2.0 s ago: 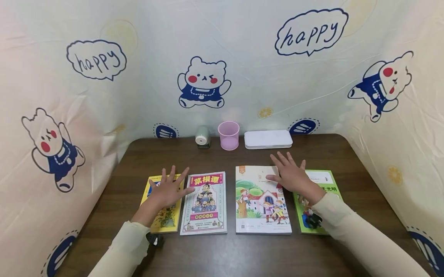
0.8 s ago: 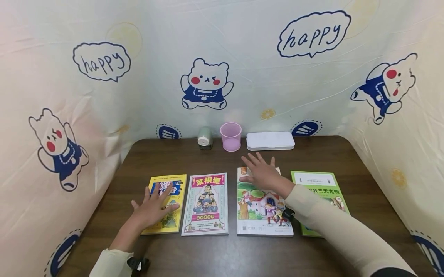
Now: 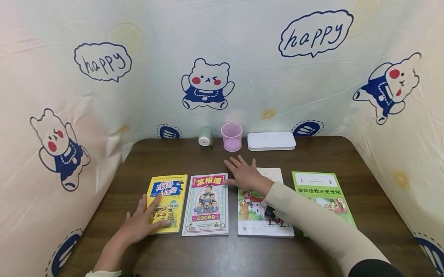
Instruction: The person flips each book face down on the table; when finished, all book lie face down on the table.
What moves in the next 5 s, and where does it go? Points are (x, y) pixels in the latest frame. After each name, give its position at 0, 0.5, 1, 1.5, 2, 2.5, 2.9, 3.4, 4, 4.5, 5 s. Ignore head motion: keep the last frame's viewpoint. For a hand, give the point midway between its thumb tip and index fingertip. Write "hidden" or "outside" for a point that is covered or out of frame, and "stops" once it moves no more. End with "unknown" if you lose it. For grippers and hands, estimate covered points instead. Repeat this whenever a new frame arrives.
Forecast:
left hand: (157, 207) (150, 216) (145, 218) unknown

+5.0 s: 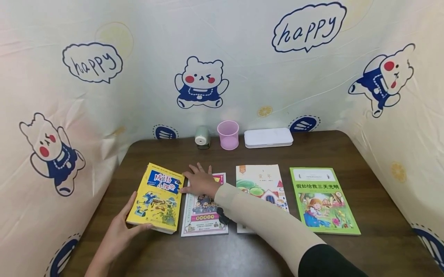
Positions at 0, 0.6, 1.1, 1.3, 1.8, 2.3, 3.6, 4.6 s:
left hand: (137, 207) (142, 207) (144, 208) (145, 208) (145, 212) (153, 218) (166, 220) (166, 224)
right hand: (173, 182) (161, 178) (154, 166) (154, 163) (154, 164) (161, 170) (175, 180) (174, 183)

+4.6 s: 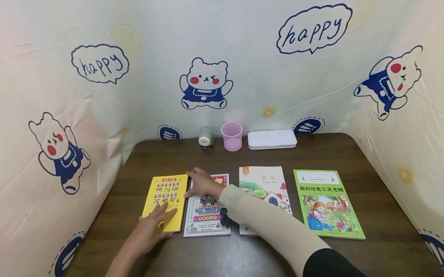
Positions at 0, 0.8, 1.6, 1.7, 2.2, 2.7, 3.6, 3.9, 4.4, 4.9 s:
right hand: (178, 183) (179, 184) (192, 183) (194, 183) (208, 181) (214, 180) stops

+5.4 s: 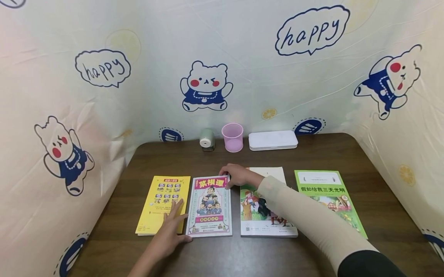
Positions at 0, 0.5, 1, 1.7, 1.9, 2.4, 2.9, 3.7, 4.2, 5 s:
pale blue book with pink title banner: (210, 205) (210, 203) (211, 202) (208, 199) (207, 197) (206, 196) (207, 194) (197, 193) (206, 194) (212, 197)
left hand: (185, 228) (185, 222) (185, 213) (186, 206) (187, 206) (189, 206) (192, 210) (194, 212) (202, 209) (213, 218)
right hand: (216, 182) (216, 182) (216, 182) (213, 181) (209, 178) (200, 171) (194, 162) (196, 162) (202, 162) (213, 170)

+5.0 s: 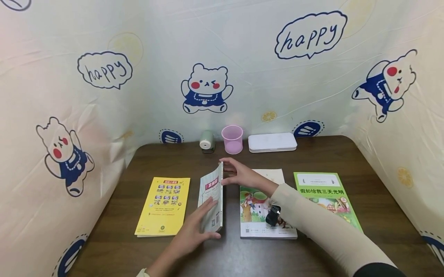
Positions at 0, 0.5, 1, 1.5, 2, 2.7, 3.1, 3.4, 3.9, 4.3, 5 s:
right hand: (214, 171) (219, 177) (223, 179) (223, 180) (224, 181) (238, 177) (248, 177) (257, 176) (266, 176) stops

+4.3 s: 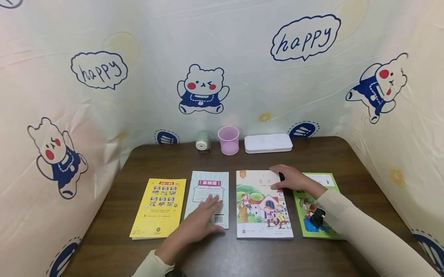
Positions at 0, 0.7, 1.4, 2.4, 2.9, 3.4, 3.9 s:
left hand: (218, 216) (231, 218) (238, 224) (243, 205) (247, 204) stops
right hand: (264, 178) (265, 178) (264, 177) (265, 178) (264, 177) (255, 168) (249, 158)

